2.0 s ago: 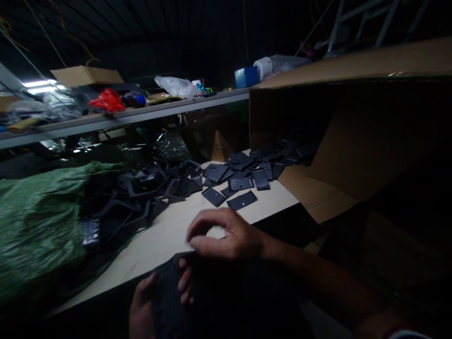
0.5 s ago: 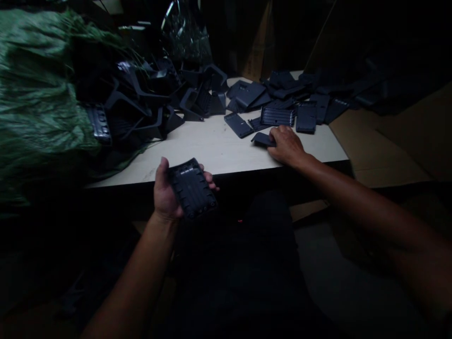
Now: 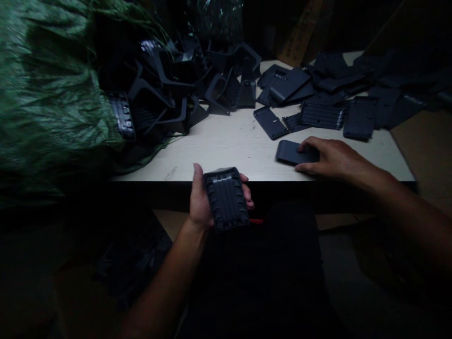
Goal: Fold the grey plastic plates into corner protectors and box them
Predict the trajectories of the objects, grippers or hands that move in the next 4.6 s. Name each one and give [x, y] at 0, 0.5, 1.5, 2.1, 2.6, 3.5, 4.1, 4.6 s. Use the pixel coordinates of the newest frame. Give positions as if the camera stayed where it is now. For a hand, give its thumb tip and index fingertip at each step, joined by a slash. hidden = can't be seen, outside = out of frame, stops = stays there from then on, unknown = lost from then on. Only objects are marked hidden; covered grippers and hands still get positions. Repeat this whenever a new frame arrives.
grey ribbed plastic bracket with triangular ears: [226, 199] [223, 178] [217, 181] [218, 185] [214, 179] [225, 190] hidden hidden
grey plastic cover plate with keyhole: [297, 153] [243, 183] [238, 183] [239, 185] [235, 194] [237, 205] [247, 214] [254, 201]
left hand: [194, 164]/[245, 179] [204, 159]/[243, 160] [208, 164]/[241, 162] [205, 160]/[241, 163] [212, 168]/[240, 163] [222, 164]/[230, 173] [236, 178]/[225, 203] [234, 190]/[229, 201]
right hand: [295, 167]/[298, 152] [238, 205]/[240, 167] [233, 202]/[234, 172] [236, 202]/[236, 175] [232, 200]/[238, 172] [233, 210]/[235, 204] [250, 191]/[251, 201] [255, 160]/[261, 176]

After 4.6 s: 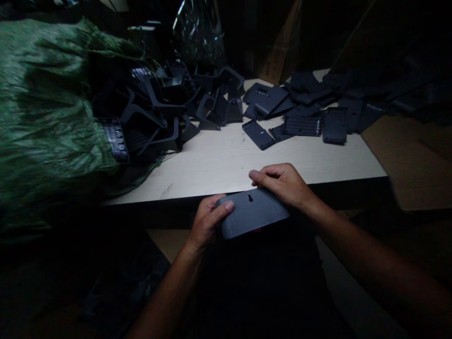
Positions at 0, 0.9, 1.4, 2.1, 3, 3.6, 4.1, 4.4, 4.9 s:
grey ribbed plastic bracket with triangular ears: hidden [236, 199] [236, 206] [217, 182] [193, 144] [157, 152] [163, 160] [167, 164] [174, 171]
grey plastic cover plate with keyhole: [253, 211] [241, 217] [244, 224] [226, 212] [213, 168] [175, 165] [176, 175] [177, 181] [178, 191]
thin metal pick tool: hidden hidden hidden hidden hidden hidden hidden outside [240, 139]
left hand: [233, 202]/[229, 213] [235, 184]/[245, 187] [233, 188]/[242, 191] [215, 174]/[221, 175] [184, 136]/[217, 139] [175, 154]/[188, 152] unknown
right hand: [249, 173]/[256, 187] [246, 224]/[237, 214] [248, 228]/[240, 214] [250, 218]/[240, 209] [231, 163]/[226, 162] outside outside outside [245, 144]/[234, 139]

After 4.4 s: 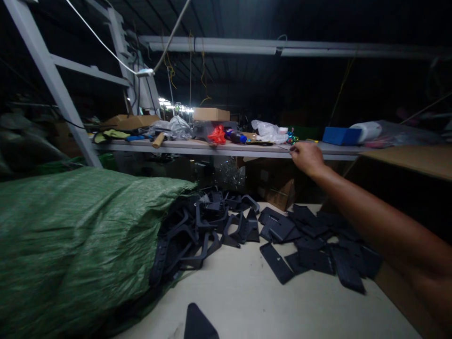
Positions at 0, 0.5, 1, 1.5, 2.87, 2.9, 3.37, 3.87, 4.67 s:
grey ribbed plastic bracket with triangular ears: [213, 311] [217, 322] [236, 337] outside hidden hidden hidden [206, 318] [235, 334]
thin metal pick tool: [288, 149] [281, 297] outside outside [294, 149] [292, 146] hidden hidden hidden
right hand: [290, 154]/[289, 153] [288, 307]/[274, 292] outside outside [298, 151]/[295, 153] [296, 150]/[294, 151] [281, 145]/[281, 144] [267, 188]/[267, 182] outside/[245, 337]

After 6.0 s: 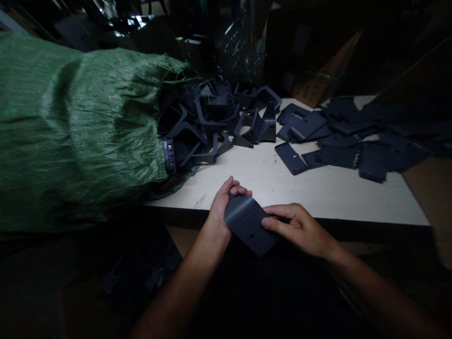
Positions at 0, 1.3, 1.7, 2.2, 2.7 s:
grey ribbed plastic bracket with triangular ears: [235, 202] hidden [244, 194] [250, 203] [241, 203]
grey plastic cover plate with keyhole: [251, 226] [249, 188] [248, 218] [256, 218] [249, 218]
left hand: [234, 178]/[234, 184] [235, 193]/[231, 203] [234, 179]/[249, 183] [248, 186]/[246, 182] [236, 186]/[234, 181]
right hand: [263, 220]/[251, 216] [280, 191]/[272, 198] [257, 222]/[255, 225] [254, 224]/[252, 220] [247, 227]/[248, 214]

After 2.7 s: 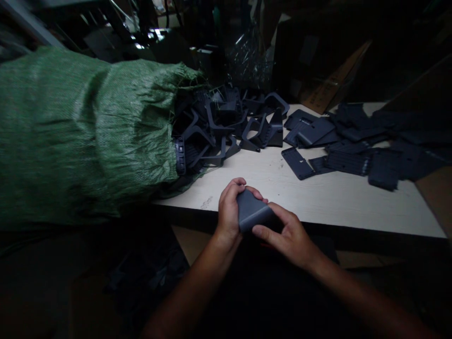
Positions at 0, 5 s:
left hand: [245, 187]/[243, 183] [229, 164]/[222, 158]
right hand: [255, 227]/[256, 215] [289, 184]/[282, 184]

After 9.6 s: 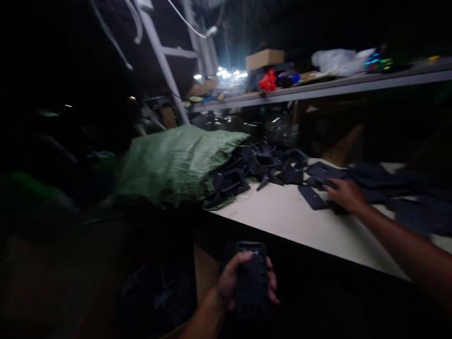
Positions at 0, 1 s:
grey ribbed plastic bracket with triangular ears: [251, 281] [253, 256]
grey plastic cover plate with keyhole: [338, 204] [300, 217]
left hand: [251, 254]/[273, 267] [234, 229]/[257, 229]
right hand: [339, 166]/[335, 169] [308, 218]/[317, 209]

